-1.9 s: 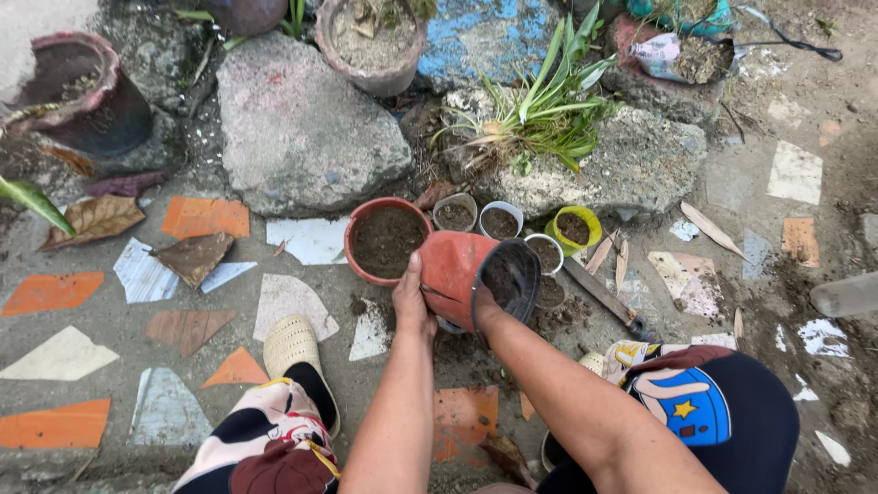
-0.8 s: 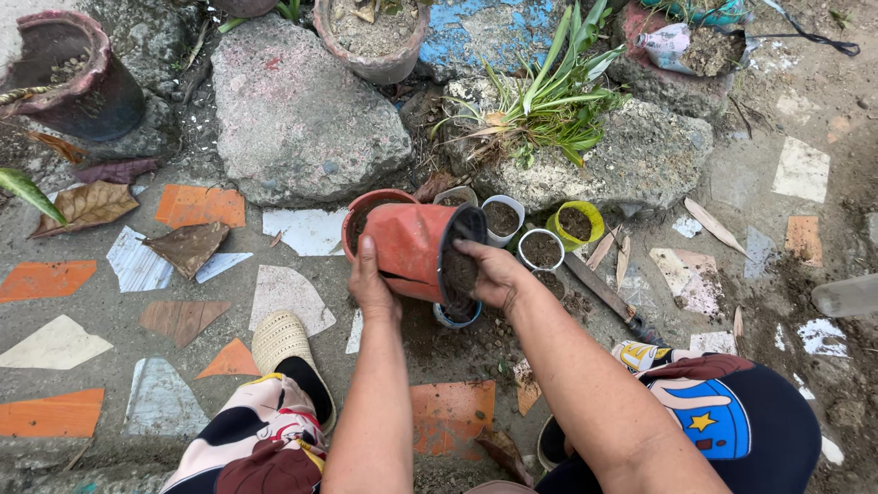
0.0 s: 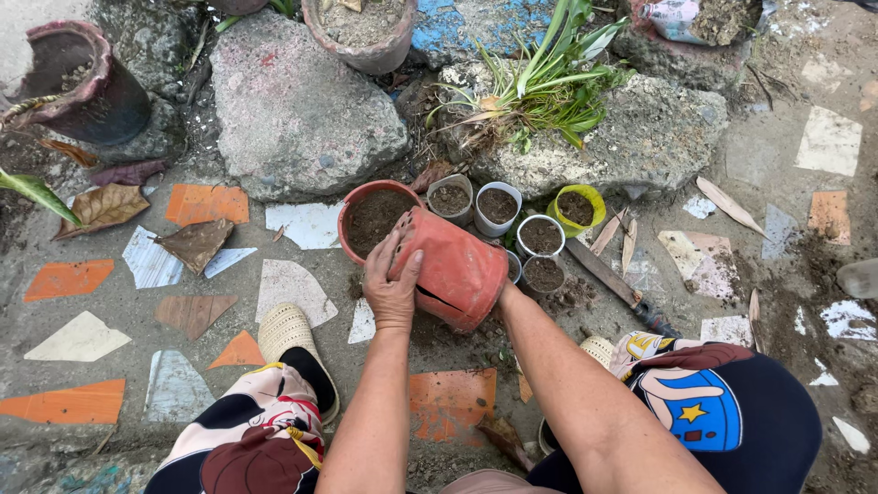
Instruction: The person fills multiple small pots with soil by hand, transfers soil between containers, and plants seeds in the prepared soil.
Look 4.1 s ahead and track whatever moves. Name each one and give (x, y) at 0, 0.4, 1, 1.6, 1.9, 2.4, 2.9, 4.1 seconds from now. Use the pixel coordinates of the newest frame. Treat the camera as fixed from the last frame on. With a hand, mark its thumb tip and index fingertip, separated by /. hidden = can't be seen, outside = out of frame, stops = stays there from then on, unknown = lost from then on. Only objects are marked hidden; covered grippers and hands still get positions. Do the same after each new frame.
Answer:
cracked red plastic pot with black interior: (450, 270) (470, 276) (470, 256) (482, 252) (508, 265) (554, 188) (586, 126) (589, 117)
small blue-rimmed pot: (454, 309) (454, 309) (454, 309) (454, 309) (454, 309) (456, 295) (457, 297) (454, 287)
left hand: (421, 255)/(398, 233) (456, 265)/(433, 231) (456, 232)/(431, 203) (494, 267)/(471, 214) (465, 263)/(436, 224) (476, 305)/(473, 285) (438, 300)/(419, 275) (444, 295)/(437, 287)
right hand: (454, 250)/(440, 251) (467, 261)/(452, 262) (499, 255)/(482, 253) (489, 245)/(474, 239) (525, 243)/(512, 229) (538, 236)/(524, 221) (567, 176)/(554, 167) (496, 240)/(480, 233)

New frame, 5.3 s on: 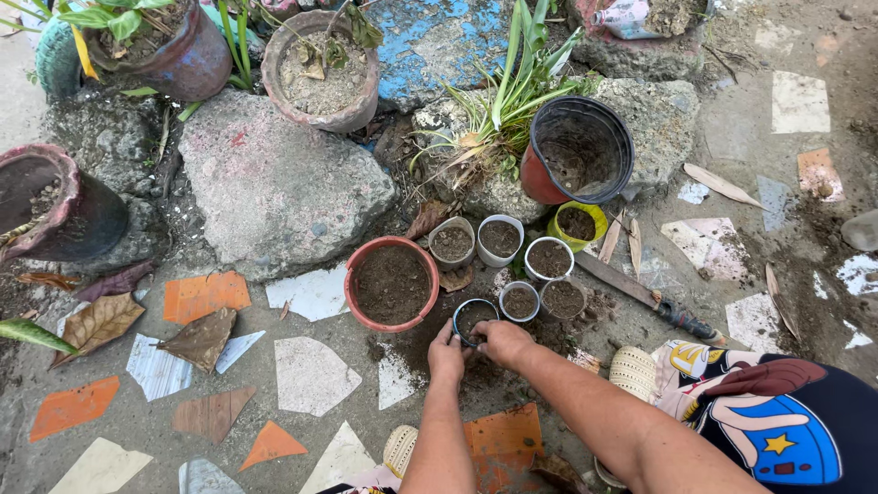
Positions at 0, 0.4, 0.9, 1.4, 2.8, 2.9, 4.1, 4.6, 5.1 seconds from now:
right hand: (487, 346)/(479, 336) (474, 348)/(459, 322) (477, 318)/(476, 305) (475, 328)/(470, 319) (473, 335)/(459, 324) (473, 331)/(463, 324) (482, 345)/(471, 327) (466, 337)/(457, 306) (474, 325)/(468, 319)

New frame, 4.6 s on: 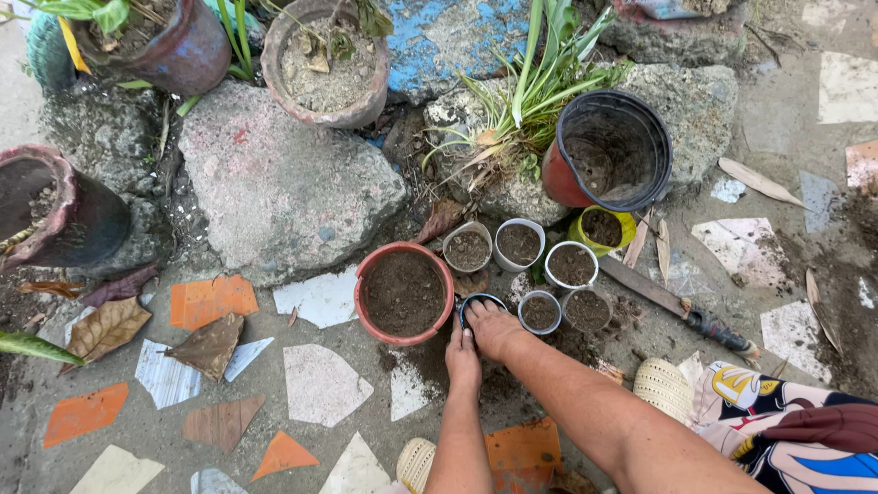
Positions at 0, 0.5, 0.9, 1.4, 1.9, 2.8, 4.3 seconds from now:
left hand: (467, 331)/(460, 312) (464, 330)/(456, 313) (465, 331)/(456, 313) (469, 332)/(462, 313) (467, 329)/(456, 312) (471, 320)/(460, 304) (632, 300)/(635, 284)
right hand: (477, 344)/(468, 312) (485, 331)/(479, 325) (487, 321)/(493, 318) (475, 335)/(491, 316) (481, 318)/(476, 308) (488, 309)/(477, 302) (645, 303)/(632, 283)

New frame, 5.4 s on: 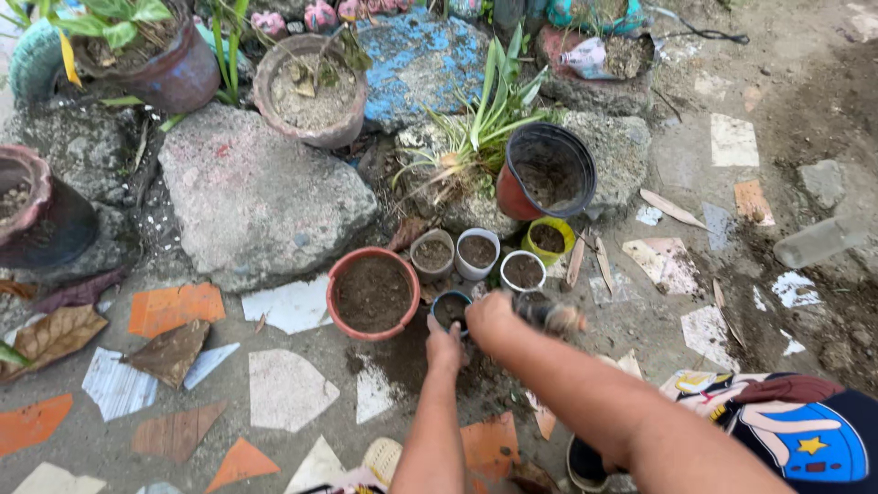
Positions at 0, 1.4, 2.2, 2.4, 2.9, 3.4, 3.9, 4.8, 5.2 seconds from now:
long knife with wrapped handle: (521, 307) (514, 318) (513, 304) (519, 305) (523, 300) (510, 314) (511, 283) (488, 317) (492, 327)
small blue-rimmed pot: (451, 312) (471, 341) (449, 334) (446, 332) (443, 327) (445, 324) stops
left hand: (455, 325)/(430, 313) (477, 334)/(469, 324) (455, 355)/(425, 334) (439, 340)/(421, 318) (446, 347)/(422, 323) (447, 343)/(426, 328) (436, 331)/(418, 319) (446, 341)/(426, 323) (444, 342)/(431, 320)
right hand: (481, 328)/(483, 319) (500, 338)/(483, 297) (489, 308)/(491, 295) (499, 295)/(504, 284) (505, 301)/(509, 287) (486, 319)/(487, 302) (493, 295)/(492, 280) (472, 335)/(468, 317) (482, 346)/(467, 330)

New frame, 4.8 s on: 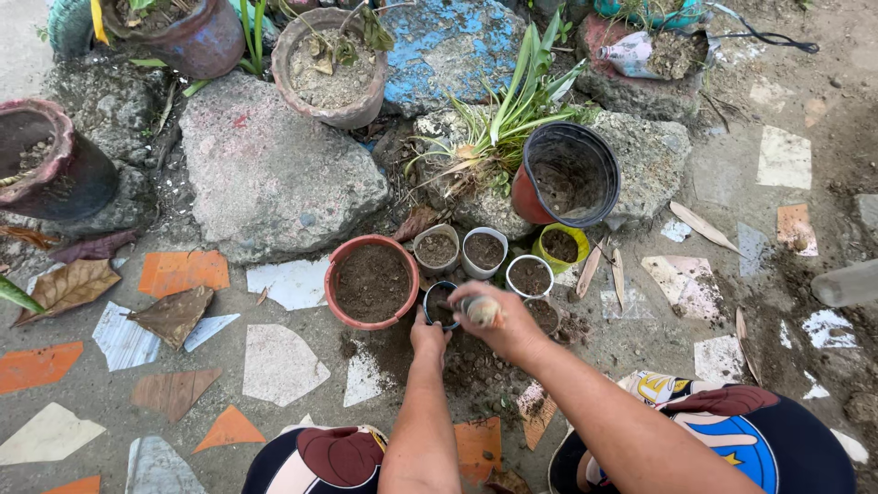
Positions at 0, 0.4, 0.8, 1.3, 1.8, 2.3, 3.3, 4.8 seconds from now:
long knife with wrapped handle: (468, 307) (470, 319) (467, 307) (474, 294) (488, 295) (472, 311) (494, 301) (493, 296)
right hand: (455, 323)/(454, 304) (464, 335)/(451, 317) (458, 324)/(451, 304) (460, 307)/(454, 285) (469, 305)/(476, 289) (460, 317)/(461, 298) (481, 308)/(485, 293) (482, 303)/(485, 288)

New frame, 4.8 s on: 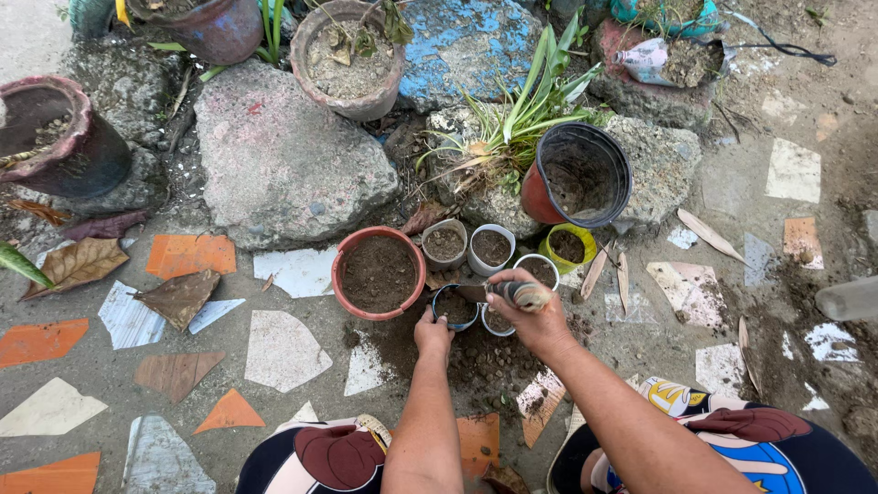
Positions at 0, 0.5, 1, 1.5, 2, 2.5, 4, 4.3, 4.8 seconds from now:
long knife with wrapped handle: (499, 292) (482, 298) (505, 268) (525, 260) (509, 272) (516, 269) (469, 298) (483, 289) (462, 292)
left hand: (444, 318)/(430, 306) (442, 314)/(440, 301) (454, 308)/(453, 304) (450, 305)/(451, 302) (434, 291)/(430, 288) (458, 303)/(457, 299) (442, 321)/(420, 309) (443, 327)/(428, 307) (436, 319)/(424, 306)
right hand: (488, 299)/(492, 284) (470, 306)/(472, 287) (490, 275)/(493, 257) (508, 269)/(514, 249) (489, 281)/(494, 265) (495, 275)/(500, 257) (455, 307)/(457, 290) (466, 295)/(469, 281) (450, 299)/(454, 283)

